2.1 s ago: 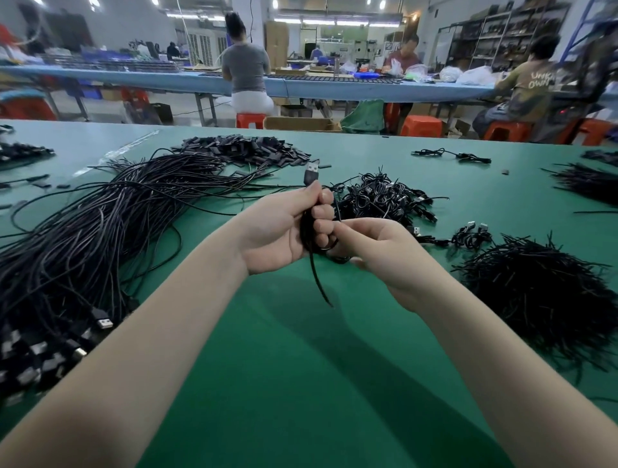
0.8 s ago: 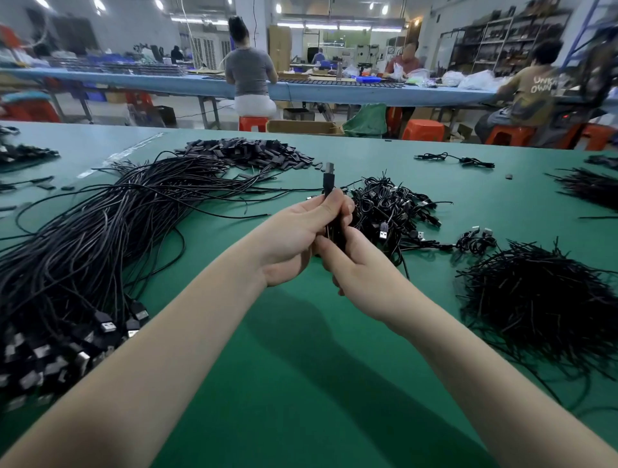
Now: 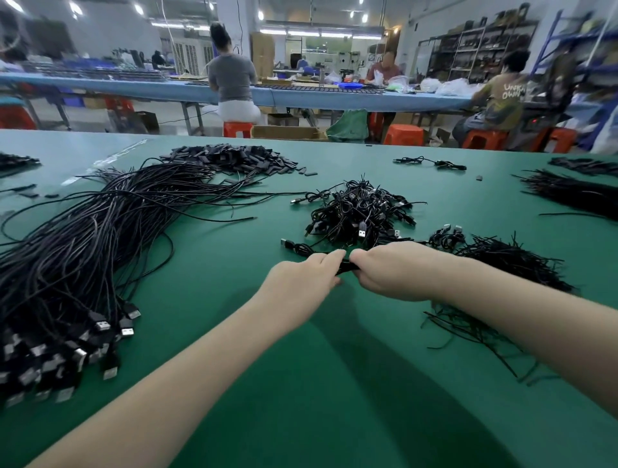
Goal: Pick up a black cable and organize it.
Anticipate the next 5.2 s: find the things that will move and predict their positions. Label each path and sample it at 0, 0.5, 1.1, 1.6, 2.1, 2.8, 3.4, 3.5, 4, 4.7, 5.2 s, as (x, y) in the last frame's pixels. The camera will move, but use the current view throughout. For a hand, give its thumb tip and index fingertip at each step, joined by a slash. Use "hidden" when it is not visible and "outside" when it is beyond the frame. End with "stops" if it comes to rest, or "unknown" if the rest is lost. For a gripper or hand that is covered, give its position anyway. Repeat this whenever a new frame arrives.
black USB cable: (345, 265) (310, 266) (304, 260) (301, 258) (304, 264) (300, 249) (304, 250) (305, 251) (291, 280) (320, 256) (311, 240)
black twist tie: hidden hidden (413, 313) (307, 258) (299, 262) (306, 253) (304, 258) (304, 260) (305, 274) (323, 243) (317, 233)
left hand: (336, 273)/(335, 249) (310, 269)/(294, 288) (305, 264)/(296, 287) (305, 266)/(301, 281) (301, 275)/(305, 269) (302, 256)/(309, 264) (298, 255)/(298, 265) (298, 256)/(297, 267) (306, 266)/(305, 280) (290, 233)/(315, 227) (314, 240)/(313, 240)
right hand: (351, 265)/(367, 270) (390, 279)/(388, 234) (413, 308)/(423, 305) (310, 258)/(311, 256) (301, 263)/(300, 261) (306, 254)/(311, 257) (301, 260)/(302, 268) (301, 264)/(303, 268) (324, 262)/(323, 278) (323, 246)/(329, 248) (334, 227)/(331, 234)

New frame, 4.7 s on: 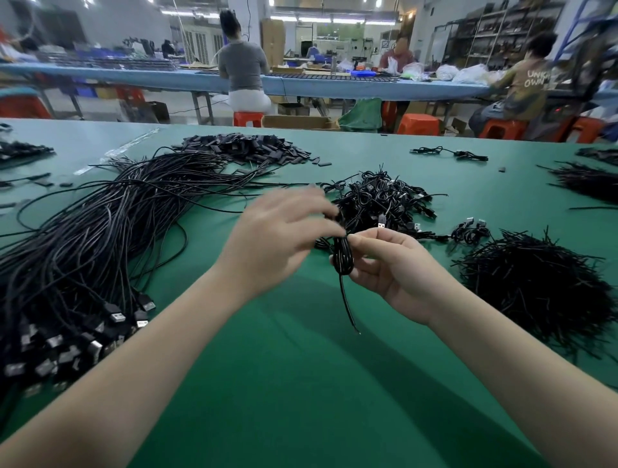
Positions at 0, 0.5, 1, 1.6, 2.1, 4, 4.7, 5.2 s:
black USB cable: (342, 251) (332, 234) (329, 238) (327, 238) (328, 229) hidden hidden hidden
black USB cable: hidden hidden hidden hidden hidden (312, 108) (373, 284) (361, 326)
black twist tie: (346, 237) (339, 226) (337, 237) (337, 241) (337, 231) hidden hidden hidden
left hand: (310, 226)/(337, 220) (335, 234)/(335, 233) (310, 229)/(340, 221) (327, 233)/(336, 232) (334, 218)/(336, 223) (297, 81)/(297, 90) (272, 186)/(243, 196) (292, 192)/(315, 169)
right hand: (346, 240)/(352, 242) (357, 220)/(354, 228) (336, 239)/(344, 242) (356, 233)/(351, 238) (342, 234)/(339, 236) (309, 209)/(340, 156) (332, 221)/(328, 241) (280, 197)/(281, 217)

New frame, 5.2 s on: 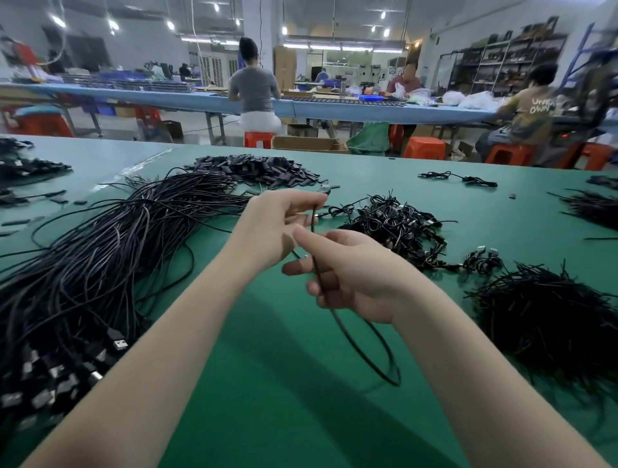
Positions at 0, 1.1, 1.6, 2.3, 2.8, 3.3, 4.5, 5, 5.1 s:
black USB cable: (372, 365) (315, 206) (310, 227) (310, 213) (311, 226) (327, 235) (338, 281) (323, 273) (321, 273)
black twist tie: hidden hidden hidden hidden hidden hidden hidden (443, 339) (432, 313)
left hand: (303, 221)/(327, 198) (289, 149)/(330, 171) (327, 195)/(355, 230) (312, 170)/(352, 189) (323, 178)/(329, 201) (329, 191)/(334, 225) (340, 285)/(325, 300) (328, 278)/(315, 300) (326, 278)/(321, 300)
right hand: (292, 229)/(292, 248) (322, 216)/(307, 243) (357, 195)/(343, 227) (321, 217)/(308, 243) (336, 206)/(313, 233) (301, 238)/(318, 242) (436, 311)/(445, 285) (440, 340)/(446, 339) (431, 311)/(432, 312)

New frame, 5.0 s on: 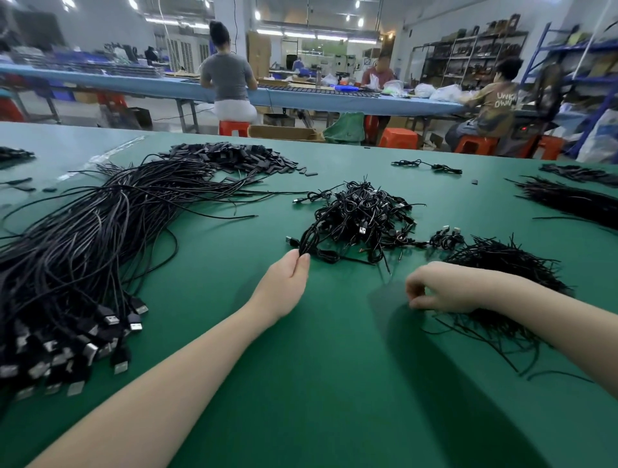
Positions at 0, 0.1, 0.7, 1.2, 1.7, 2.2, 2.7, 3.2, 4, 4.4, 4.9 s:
black USB cable: (303, 249) (302, 249) (309, 259) (318, 256) (330, 251) (308, 244) (307, 252) (312, 235) (309, 233) (310, 233) (307, 240)
black twist tie: (409, 303) (400, 281) (312, 257) (309, 256) (310, 254) (311, 251) (315, 239) (319, 225) (316, 225) (313, 226) (309, 229)
left hand: (308, 253)/(296, 275) (306, 253)/(302, 274) (316, 261)/(303, 275) (302, 259)/(314, 255) (329, 257)/(322, 271) (304, 249)/(306, 251) (314, 234)/(317, 255) (316, 228)/(331, 215) (314, 225)/(318, 249) (300, 234)/(336, 208) (305, 225)/(322, 211)
right hand: (407, 304)/(412, 302) (400, 279)/(400, 279) (320, 259)/(313, 256) (314, 256)/(310, 255) (328, 255)/(334, 246) (310, 256)/(310, 258) (330, 240)/(330, 242) (322, 229)/(324, 234) (334, 222)/(330, 225) (319, 227)/(318, 229) (323, 230)/(319, 228)

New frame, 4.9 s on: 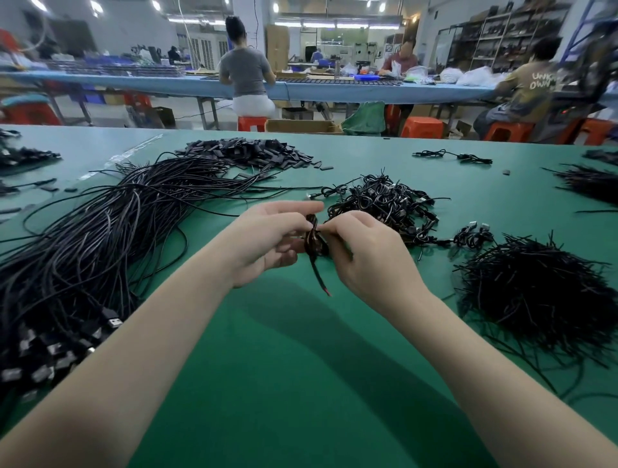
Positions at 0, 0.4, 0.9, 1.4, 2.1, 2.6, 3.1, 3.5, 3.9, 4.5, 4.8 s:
black USB cable: (315, 241) (323, 232) (316, 243) (365, 156) hidden hidden hidden hidden hidden hidden hidden
black USB cable: hidden hidden hidden hidden (68, 214) (244, 36) (352, 299) (354, 309) (345, 314) (340, 313) (278, 292)
black twist tie: (317, 230) (328, 230) (317, 243) hidden hidden hidden hidden hidden hidden hidden hidden
left hand: (312, 226)/(330, 210) (333, 242)/(340, 266) (303, 193)/(336, 207) (277, 190)/(289, 207) (90, 182)/(76, 198) (208, 17)/(219, 45) (303, 212)/(282, 191) (284, 218)/(309, 216) (218, 128)/(244, 147) (231, 157)/(257, 213) (226, 128)/(262, 180)
right hand: (332, 231)/(328, 229) (344, 223)/(340, 226) (330, 238)/(334, 246) (379, 152)/(374, 151) (323, 276)/(320, 270) (315, 257)/(324, 230) (325, 212)/(319, 223) (322, 229)/(318, 243) (311, 254)/(301, 278) (310, 260)/(303, 283) (287, 298)/(273, 320)

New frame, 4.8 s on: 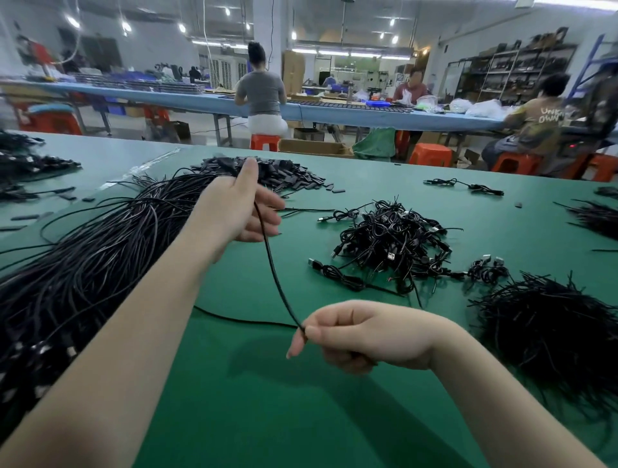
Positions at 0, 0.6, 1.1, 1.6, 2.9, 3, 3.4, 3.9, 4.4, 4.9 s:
black USB cable: (295, 322) (326, 232) (313, 261) (312, 269) (335, 249) (339, 252) (343, 248) (357, 291) (376, 288) (314, 268)
black twist tie: hidden hidden hidden hidden hidden hidden hidden hidden (446, 342) (424, 334)
left hand: (252, 155)/(282, 206) (304, 178)/(339, 209) (337, 216)/(355, 274) (344, 233)/(352, 293) (350, 201)/(361, 235) (351, 203)/(361, 236) (350, 209)/(363, 237) (354, 297)/(376, 274) (370, 293)/(352, 300) (314, 274)/(312, 296)
right hand: (303, 329)/(289, 353) (339, 246)/(320, 269) (358, 223)/(355, 255) (354, 235)/(354, 262) (341, 240)/(325, 267) (318, 259)/(321, 271) (332, 255)/(334, 273) (351, 297)/(365, 314) (382, 293)/(386, 266) (416, 329)/(424, 330)

